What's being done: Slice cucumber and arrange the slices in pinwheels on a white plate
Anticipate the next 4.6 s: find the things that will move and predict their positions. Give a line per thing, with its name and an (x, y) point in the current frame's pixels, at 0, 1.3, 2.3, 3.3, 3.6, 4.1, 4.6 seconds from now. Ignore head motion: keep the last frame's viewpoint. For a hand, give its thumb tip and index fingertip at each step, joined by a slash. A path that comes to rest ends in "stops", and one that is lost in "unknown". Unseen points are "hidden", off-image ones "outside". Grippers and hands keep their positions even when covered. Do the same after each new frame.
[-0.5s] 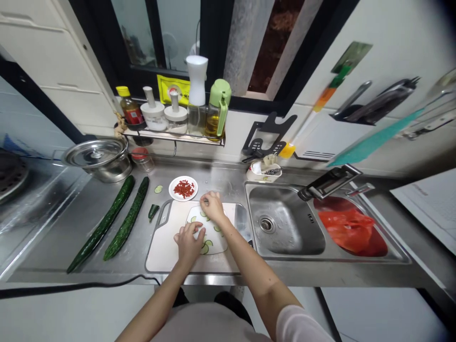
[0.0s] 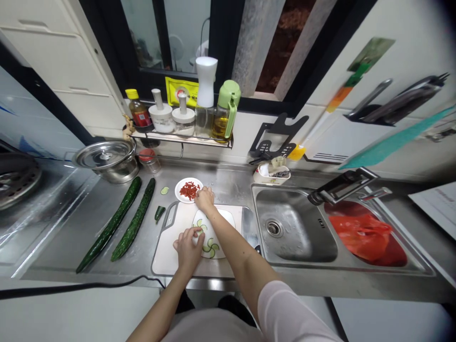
small red chili piece: hidden (201, 223) (209, 237) (209, 247) stops
left hand: (201, 233)/(201, 230) (198, 222)/(201, 222) (210, 234)/(210, 234) (207, 245)/(205, 244) (207, 245)/(206, 244) (208, 244)/(206, 243) (205, 240)/(205, 238)
right hand: (197, 196)/(195, 197) (204, 221)/(203, 223) (211, 237)/(209, 235) (211, 247)/(211, 249) (212, 247)/(212, 249) (215, 242)/(215, 244) (211, 210)/(210, 211)

